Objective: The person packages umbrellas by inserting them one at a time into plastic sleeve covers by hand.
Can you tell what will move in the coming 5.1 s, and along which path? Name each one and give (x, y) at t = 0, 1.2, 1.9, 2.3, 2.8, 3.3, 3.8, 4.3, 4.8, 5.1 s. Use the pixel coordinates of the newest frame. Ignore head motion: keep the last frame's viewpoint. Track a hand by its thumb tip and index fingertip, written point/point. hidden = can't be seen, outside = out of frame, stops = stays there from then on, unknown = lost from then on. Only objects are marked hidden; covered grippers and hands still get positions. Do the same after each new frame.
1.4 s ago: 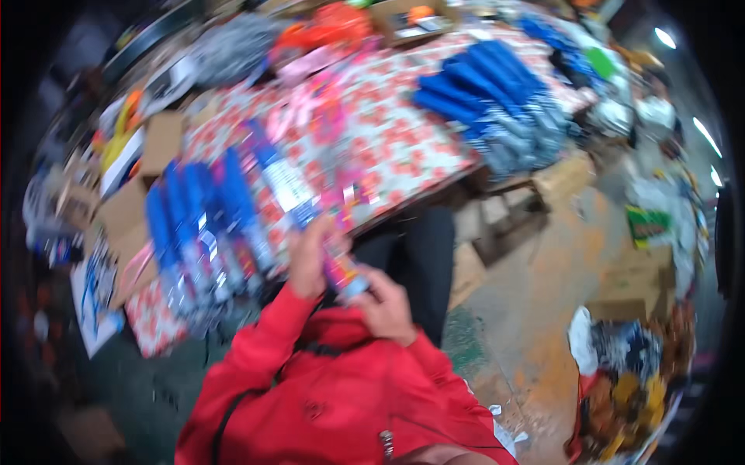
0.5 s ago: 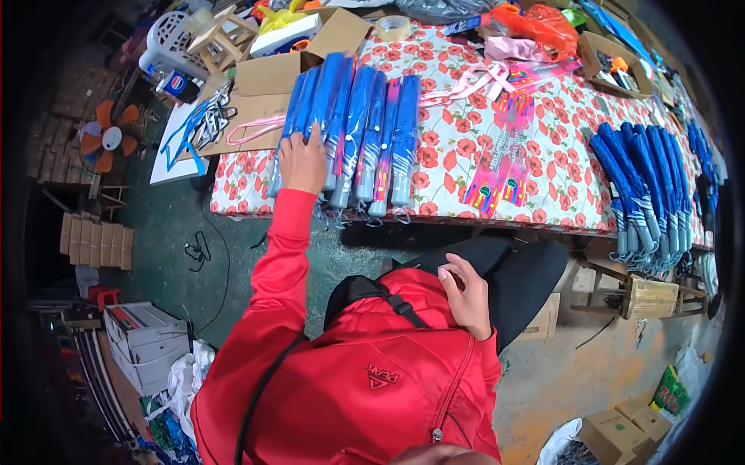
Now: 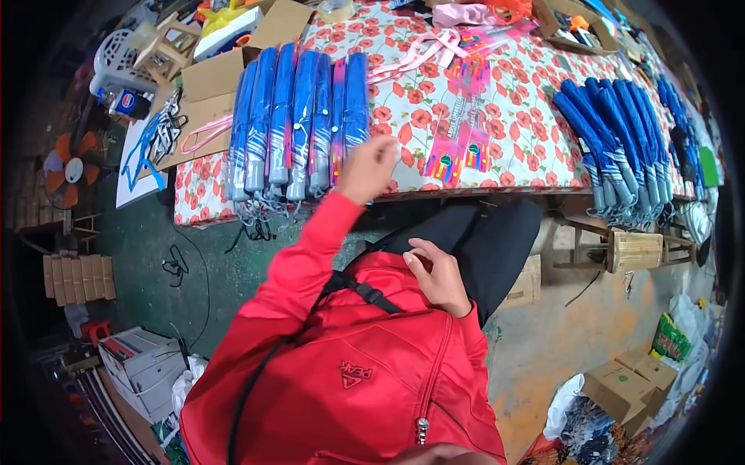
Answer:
clear and pink plastic sleeve: (454, 121) (427, 101) (430, 113) (438, 112) (446, 105) (453, 112) (427, 106) stops
blue folded umbrella with grey handle: (584, 137) (584, 137) (584, 137) (584, 137) (584, 137) (584, 137) (584, 140) (567, 131) (572, 111) (594, 116)
left hand: (389, 151)/(394, 146) (431, 145)/(427, 154) (433, 148)/(433, 150) (440, 150)/(438, 150) (411, 151)/(406, 146) (435, 159)/(433, 151) (436, 147)/(430, 145) (440, 143)/(433, 143) (436, 141)/(430, 139) (430, 137)/(427, 136)
right hand: (412, 259)/(415, 244) (435, 253)/(435, 243) (437, 258)/(436, 248) (470, 239)/(468, 228) (562, 193)/(569, 183) (619, 205)/(627, 195) (614, 184)/(625, 182) (572, 176)/(574, 171) (567, 163)/(560, 154) (546, 182)/(550, 160)

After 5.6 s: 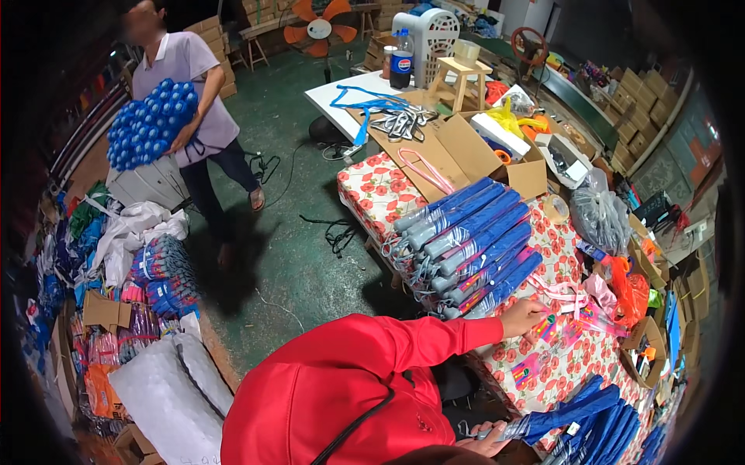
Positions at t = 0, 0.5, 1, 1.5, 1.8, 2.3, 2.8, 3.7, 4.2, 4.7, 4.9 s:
clear and pink plastic sleeve: (565, 316) (569, 310) (569, 320) (574, 330) (576, 324) (574, 323) (572, 341) (566, 330) (566, 330) (569, 324) (562, 305)
blue folded umbrella with grey handle: (559, 418) (552, 411) (500, 386) (508, 389) (509, 381) (505, 382) (498, 388) (505, 379) (514, 369) (518, 371) (504, 374)
left hand: (543, 315)/(540, 322) (547, 308)/(550, 300) (567, 302)/(568, 305) (572, 319)/(570, 319) (573, 313)/(571, 312) (556, 324)/(559, 317) (550, 336)/(565, 326) (545, 333)/(555, 347) (532, 346)/(535, 353) (536, 353)/(540, 356) (542, 341)/(549, 340)
right hand: (505, 426)/(508, 418) (466, 445)/(477, 448) (428, 451)/(453, 452) (439, 450)/(465, 454) (441, 442)/(469, 445) (435, 433)/(460, 436) (439, 431)/(459, 433) (459, 432)/(455, 421) (462, 413)/(465, 406) (466, 412)/(482, 413) (459, 414)/(481, 418)

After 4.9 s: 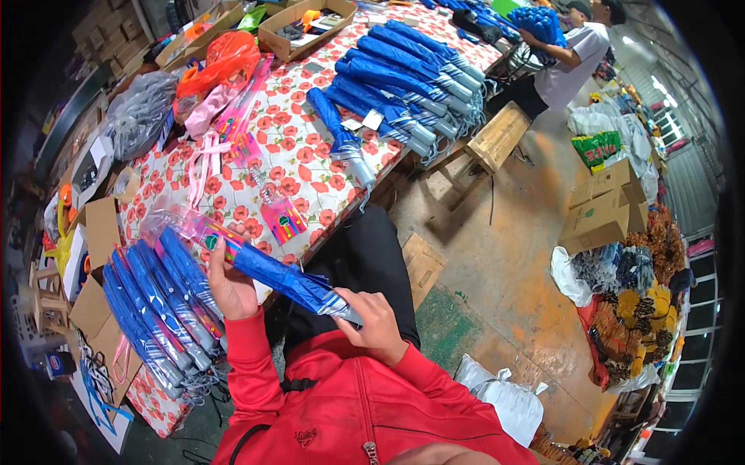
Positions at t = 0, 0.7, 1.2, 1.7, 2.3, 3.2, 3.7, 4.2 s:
clear and pink plastic sleeve: (180, 224) (187, 223) (246, 224) (235, 216) (251, 201) (255, 203) (257, 212) (264, 214)
blue folded umbrella with grey handle: (277, 276) (273, 288) (307, 295) (296, 279) (307, 272) stops
left hand: (226, 243)/(227, 224) (234, 253)/(247, 235) (278, 260)/(286, 244) (279, 251)/(282, 238) (308, 261)/(307, 242) (316, 269)/(318, 251) (315, 274)/(317, 257) (320, 276)/(321, 264)
right hand: (336, 318)/(338, 289) (343, 330)/(338, 318) (347, 281)/(330, 276) (329, 304)/(322, 284) (327, 305)/(324, 289) (325, 303)/(321, 278) (324, 301)/(320, 280) (330, 300)/(327, 290)

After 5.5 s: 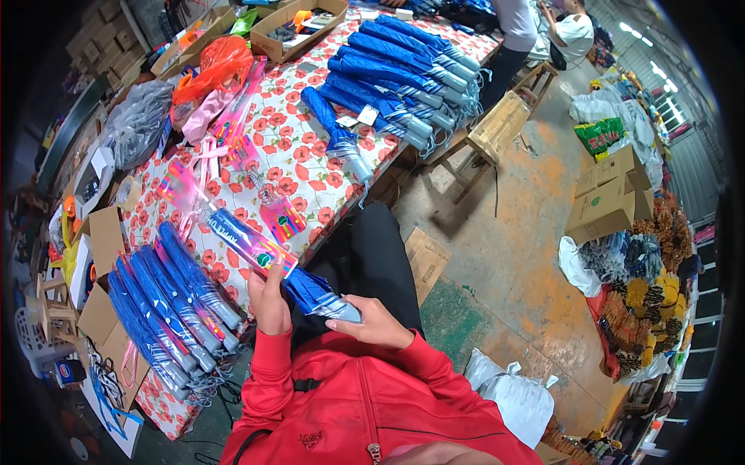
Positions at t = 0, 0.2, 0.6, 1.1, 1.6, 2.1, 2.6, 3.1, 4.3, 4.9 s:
clear and pink plastic sleeve: (227, 227) (236, 214) (230, 211) (241, 226) (235, 226) (255, 243) (262, 237) (267, 236) (286, 239) (249, 237)
blue folded umbrella with grey handle: (283, 267) (288, 269) (277, 262) (277, 257) (276, 256) (275, 257) (268, 245) (275, 247) (292, 251) (257, 249)
left hand: (275, 259)/(273, 248) (282, 264)/(278, 249) (280, 273)/(279, 249) (290, 273)/(283, 259) (298, 274)/(291, 251) (304, 272)/(301, 255) (306, 281)/(304, 266) (308, 280)/(310, 267) (312, 280)/(314, 270) (285, 281)/(283, 269)
right hand: (333, 321)/(340, 314) (333, 327)/(330, 329) (330, 332)/(322, 336) (329, 317)/(333, 300) (332, 322)/(335, 306) (331, 318)/(336, 295) (327, 333)/(329, 321) (329, 339)/(333, 326) (319, 328)/(326, 317) (320, 330)/(317, 331)

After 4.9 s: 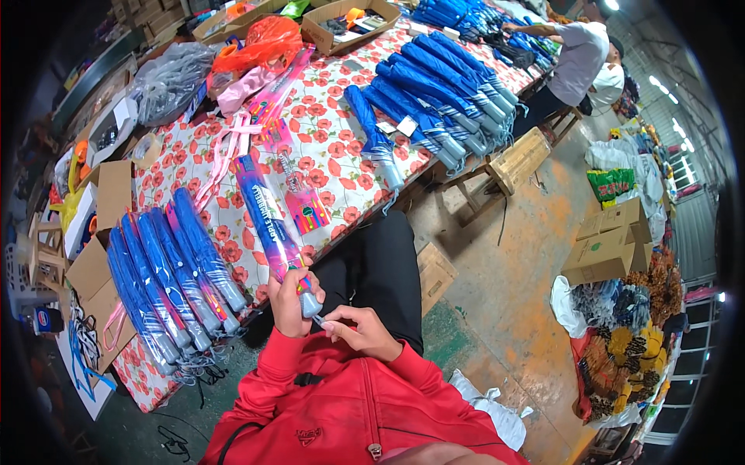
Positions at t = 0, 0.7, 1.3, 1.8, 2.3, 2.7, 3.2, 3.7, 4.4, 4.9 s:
clear and pink plastic sleeve: (269, 221) (266, 227) (272, 213) (260, 211) (237, 215) (194, 229) (195, 241) (194, 250) stops
blue folded umbrella with grey handle: (275, 235) (271, 239) (278, 224) (270, 222) (243, 226) (197, 236) (198, 248) (197, 256) stops
clear and pink plastic sleeve: (291, 172) (291, 172) (291, 172) (291, 172) (291, 172) (291, 172) (291, 172) (282, 172) (277, 171) (272, 170)
small wooden stool: (434, 274) (434, 274) (434, 274) (434, 274) (434, 274) (434, 274) (434, 274) (431, 265) (429, 274) (418, 279)
left hand: (303, 272)/(303, 260) (291, 268)/(291, 260) (302, 253)/(303, 246) (315, 261)/(300, 243) (296, 283)/(270, 254) (234, 283)/(198, 261) (232, 275)/(209, 258) (295, 224)/(288, 223) (291, 232)/(288, 233) (289, 234)/(286, 238)
right hand: (329, 327)/(325, 327) (329, 327)/(323, 330) (333, 298)/(330, 275) (331, 308)/(331, 286) (319, 319)/(316, 309) (323, 307)/(322, 293) (366, 277)/(367, 267) (432, 247)/(435, 242) (435, 259)/(439, 263) (434, 266)/(439, 266)

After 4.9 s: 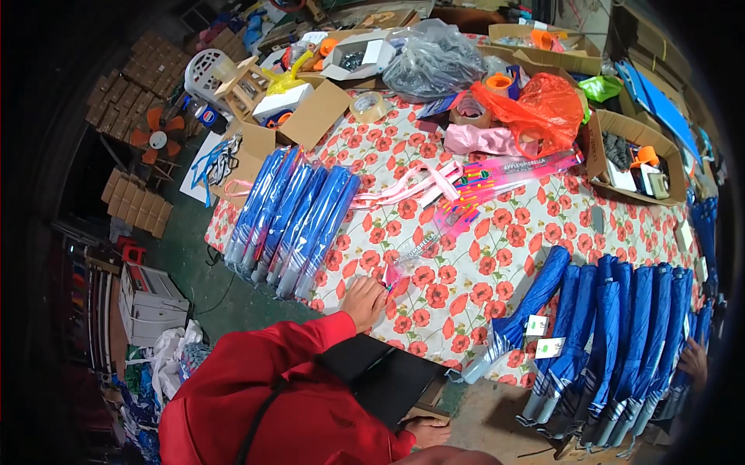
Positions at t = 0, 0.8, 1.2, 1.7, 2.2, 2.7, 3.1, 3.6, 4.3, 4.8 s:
clear and pink plastic sleeve: (426, 245) (427, 253) (429, 263) (411, 267) (412, 265) (408, 265) (409, 266) (415, 264) (403, 264) (443, 292)
small wooden stool: (428, 413) (440, 408) (446, 408) (415, 407) (407, 412) (420, 408) (420, 408) (423, 409) (424, 411) (433, 430)
left hand: (387, 295)/(383, 294) (406, 282)/(396, 277) (401, 292)/(399, 285) (370, 298)/(370, 285) (361, 297)/(358, 286) (357, 300)/(354, 289) (361, 299)/(359, 289) (376, 299)/(374, 288) (364, 298)/(362, 288) (389, 317)/(394, 311)
right hand: (442, 423)/(447, 426) (454, 413)/(457, 418) (469, 409)/(468, 413) (448, 406)/(445, 410) (443, 409)/(438, 414) (439, 411)/(442, 411) (440, 409)/(442, 411) (450, 408)/(450, 411) (442, 407)/(448, 403) (478, 361)/(510, 354)

